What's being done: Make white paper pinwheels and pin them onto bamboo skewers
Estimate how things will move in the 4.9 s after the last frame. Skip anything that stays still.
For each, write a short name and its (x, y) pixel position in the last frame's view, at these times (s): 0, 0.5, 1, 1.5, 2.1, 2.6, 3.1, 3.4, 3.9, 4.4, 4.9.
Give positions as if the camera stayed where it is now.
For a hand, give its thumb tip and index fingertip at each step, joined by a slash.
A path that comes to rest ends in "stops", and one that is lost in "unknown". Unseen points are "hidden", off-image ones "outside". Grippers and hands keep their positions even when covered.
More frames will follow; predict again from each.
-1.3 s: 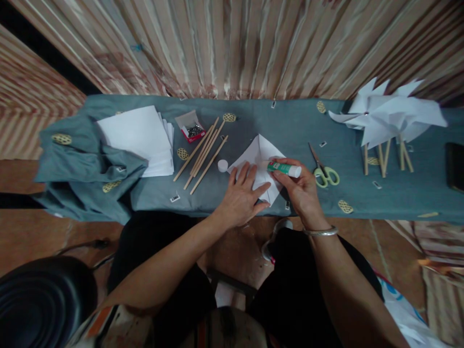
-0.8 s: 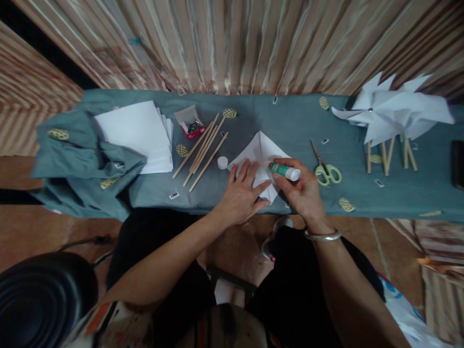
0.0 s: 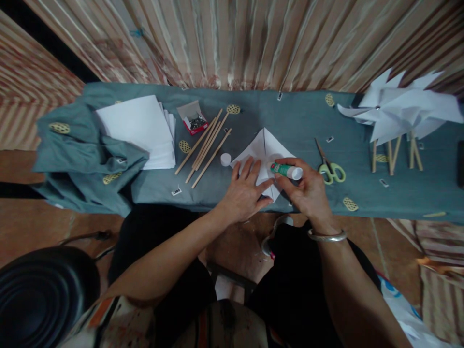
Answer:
green and white glue stick: (287, 171) (282, 173) (278, 167) (278, 161) (280, 151) (283, 151) (291, 149) (286, 149) (282, 149) (290, 152) (290, 150)
right hand: (276, 176)/(276, 164) (272, 178)/(269, 165) (269, 173)/(263, 161) (268, 167)/(265, 158) (267, 159)/(267, 154) (269, 159)/(269, 153) (277, 149)/(282, 154) (274, 147)/(279, 153) (268, 152)/(274, 157) (276, 157)/(282, 158) (276, 153)/(282, 157)

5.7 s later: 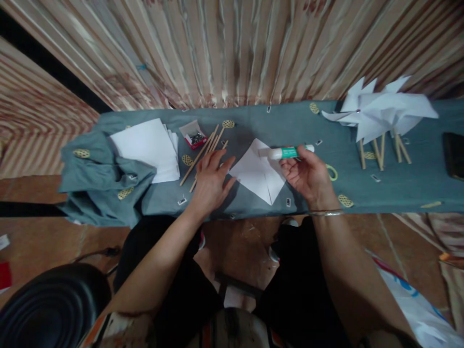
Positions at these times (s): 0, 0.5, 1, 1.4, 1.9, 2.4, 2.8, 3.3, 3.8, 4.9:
green and white glue stick: (290, 153) (271, 166) (264, 166) (261, 169) (243, 176) (223, 163) (224, 167) stops
white glue stick cap: (230, 166) (233, 165) (240, 167) (242, 169) (227, 179) (219, 177) (214, 175) stops
white pinwheel paper with diagonal cuts: (260, 171) (260, 171) (260, 171) (260, 171) (260, 171) (260, 171) (269, 169) (268, 155) (264, 150) (265, 152)
left hand: (235, 178)/(236, 159) (233, 168)/(232, 158) (241, 171)/(239, 162) (242, 176)/(239, 165) (241, 183)/(239, 174) (220, 169)/(216, 165) (253, 194)/(261, 187) (259, 186)/(261, 185) (260, 184)/(262, 178) (260, 182)/(264, 179)
right hand: (296, 147)/(290, 155) (273, 164)/(271, 161) (267, 166)/(266, 162) (265, 168)/(263, 164) (246, 175)/(245, 171) (276, 174)/(275, 165) (279, 193)/(267, 183) (275, 194)/(269, 179) (270, 179)/(267, 179) (271, 184)/(266, 175)

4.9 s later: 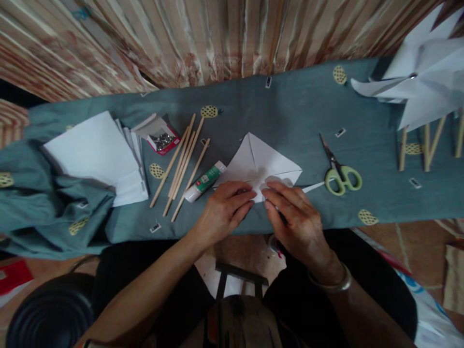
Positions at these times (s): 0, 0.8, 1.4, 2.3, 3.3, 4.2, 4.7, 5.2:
white pinwheel paper with diagonal cuts: (257, 173) (257, 172) (258, 173) (257, 175) (277, 185) (270, 189) (264, 184) (263, 183)
left hand: (253, 204)/(258, 197) (253, 204)/(258, 197) (253, 203)/(258, 196) (253, 205)/(257, 198) (251, 202)/(266, 189) (263, 217)/(265, 211) (260, 217)/(265, 210) (258, 214)/(264, 208)
right hand: (268, 204)/(262, 192) (271, 200)/(255, 183) (269, 200)/(254, 181) (281, 190)/(266, 169) (305, 188)/(308, 171) (281, 211)/(275, 203) (269, 199)/(269, 197) (270, 200)/(266, 194)

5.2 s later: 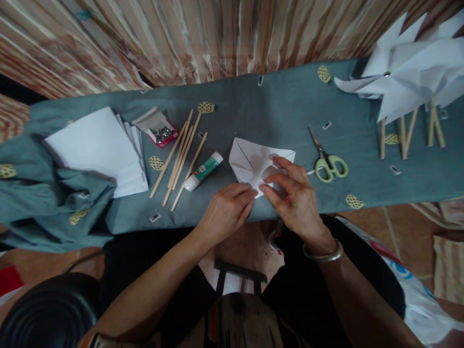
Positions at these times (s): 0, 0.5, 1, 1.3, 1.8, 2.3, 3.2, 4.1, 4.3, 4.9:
white pinwheel paper with diagonal cuts: (257, 169) (256, 170) (256, 170) (256, 169) (256, 165) (258, 171) (270, 175) (275, 177) (275, 177) (271, 172)
left hand: (253, 201)/(259, 196) (254, 200)/(257, 196) (254, 199)/(258, 196) (253, 198)/(258, 195) (253, 202)/(252, 201) (253, 201)/(254, 199) (248, 191)/(253, 184) (268, 206)/(270, 200) (270, 209)/(269, 202) (267, 204)/(265, 202)
right hand: (264, 187)/(260, 182) (264, 188)/(254, 179) (264, 186)/(253, 173) (265, 189)/(250, 178) (256, 193)/(243, 173) (280, 170)/(274, 145) (296, 167)/(294, 156) (298, 188)/(300, 181) (300, 188)/(301, 180) (302, 200)/(287, 187)

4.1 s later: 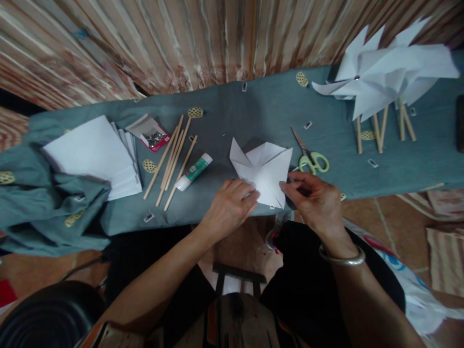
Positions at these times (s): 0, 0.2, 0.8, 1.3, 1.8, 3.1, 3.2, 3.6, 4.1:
white pinwheel paper with diagonal cuts: (262, 175) (262, 175) (257, 170) (254, 177) (250, 172) stops
left hand: (256, 202)/(258, 196) (258, 205)/(257, 199) (254, 200)/(253, 199) (247, 203)/(250, 202) (246, 203)/(255, 189) (247, 199)/(253, 193) stops
right hand: (283, 184)/(285, 177) (284, 184)/(286, 176) (286, 194)/(271, 183) (278, 202)/(266, 198) (259, 189)/(257, 191) (259, 188)/(256, 186) (259, 188)/(255, 186) (260, 187)/(255, 184) (261, 187)/(247, 176)

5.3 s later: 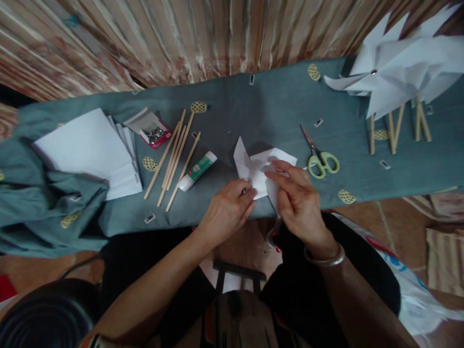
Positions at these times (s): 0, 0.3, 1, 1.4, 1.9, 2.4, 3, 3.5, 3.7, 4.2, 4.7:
white pinwheel paper with diagonal cuts: (260, 172) (262, 174) (264, 182) (263, 182) (263, 181) (262, 180) (261, 179) stops
left hand: (255, 202)/(257, 196) (254, 201)/(257, 196) (255, 206)/(262, 196) (258, 212)/(260, 206) (255, 210)/(257, 207) (256, 211)/(257, 209) (260, 215)/(263, 208) (264, 216)/(269, 207) stops
right hand: (281, 187)/(261, 173) (282, 166)/(281, 144) (291, 182)/(294, 167) (294, 187)/(297, 174) (308, 198)/(288, 193) (288, 201)/(283, 195) (278, 192)/(271, 188) (268, 189)/(259, 182) (265, 190)/(257, 181) stops

